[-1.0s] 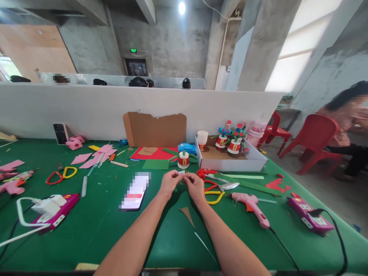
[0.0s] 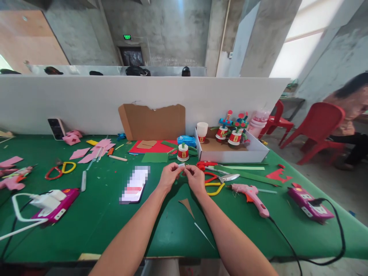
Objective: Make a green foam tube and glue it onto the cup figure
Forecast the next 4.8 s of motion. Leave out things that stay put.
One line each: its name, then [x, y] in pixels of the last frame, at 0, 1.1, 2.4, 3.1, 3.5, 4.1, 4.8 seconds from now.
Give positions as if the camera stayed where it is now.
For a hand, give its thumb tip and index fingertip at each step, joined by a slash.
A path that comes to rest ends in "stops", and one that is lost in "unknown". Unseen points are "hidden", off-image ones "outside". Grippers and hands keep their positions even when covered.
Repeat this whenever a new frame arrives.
left hand: [185, 166]/[180, 172] [179, 165]/[179, 156] [183, 165]/[181, 169] [186, 168]/[183, 172] stops
right hand: [185, 168]/[182, 170] [186, 166]/[186, 164] [189, 163]/[188, 169] [186, 167]/[187, 174] stops

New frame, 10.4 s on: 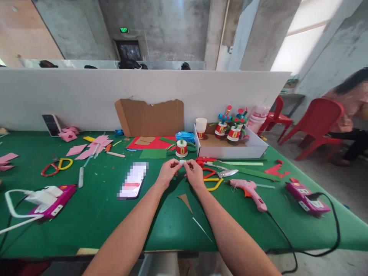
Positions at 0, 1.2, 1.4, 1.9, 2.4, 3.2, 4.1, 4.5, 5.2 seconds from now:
right hand: [185, 162]/[185, 166] [185, 163]/[186, 167] [186, 162]/[186, 166] [183, 162]/[182, 166] [182, 162]/[182, 167] [182, 162]/[182, 167] [183, 161]/[184, 166] [185, 161]/[183, 157] [182, 164]/[180, 157]

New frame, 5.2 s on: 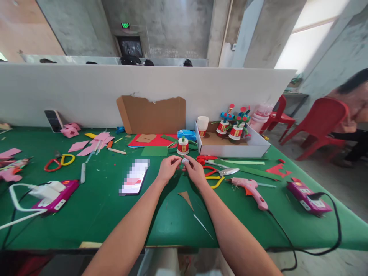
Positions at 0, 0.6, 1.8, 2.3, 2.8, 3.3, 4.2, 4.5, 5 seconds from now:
pink hot glue gun: [251, 188] [251, 188] [251, 188] [251, 188] [251, 188] [251, 188] [252, 180] [228, 171] [204, 168]
left hand: [182, 160]/[183, 161] [183, 162]/[182, 163] [174, 163]/[177, 164] [173, 155]/[173, 160] [179, 157]/[181, 159] [184, 160]/[183, 163] [185, 159]/[181, 166] [187, 161]/[183, 167] [187, 163]/[183, 169]
right hand: [183, 161]/[182, 154] [185, 166]/[179, 157] [187, 166]/[183, 158] [183, 161]/[185, 158] [183, 161]/[185, 158] [189, 163]/[190, 158] [250, 190]/[253, 187] [219, 178]/[223, 177] [198, 174]/[199, 173]

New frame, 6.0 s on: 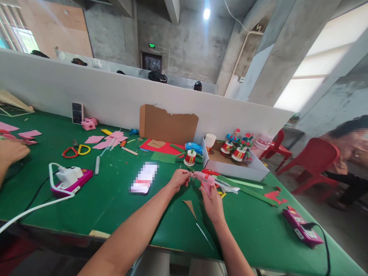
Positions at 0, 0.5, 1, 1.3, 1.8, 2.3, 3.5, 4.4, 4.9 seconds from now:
pink hot glue gun: [208, 182] [207, 181] [208, 181] [208, 181] [210, 181] [226, 184] [213, 182] [215, 183] [233, 190]
right hand: [202, 187]/[202, 181] [203, 186]/[204, 179] [203, 186]/[205, 178] [203, 186]/[205, 178] [205, 186]/[206, 180] [219, 187]/[217, 190] [209, 188]/[209, 183] [210, 189]/[211, 185] [226, 192]/[224, 196]

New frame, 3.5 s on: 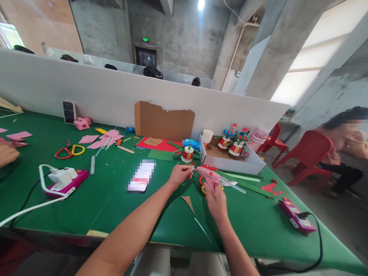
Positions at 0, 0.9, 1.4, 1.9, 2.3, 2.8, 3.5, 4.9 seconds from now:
pink hot glue gun: [211, 177] [213, 178] [231, 184] [251, 196] stops
right hand: [206, 183]/[207, 178] [208, 184]/[209, 180] [224, 187]/[222, 191] [247, 194]/[252, 200] [201, 160]/[201, 163] [195, 165]/[196, 164] [197, 168]/[192, 166] [196, 168]/[190, 169]

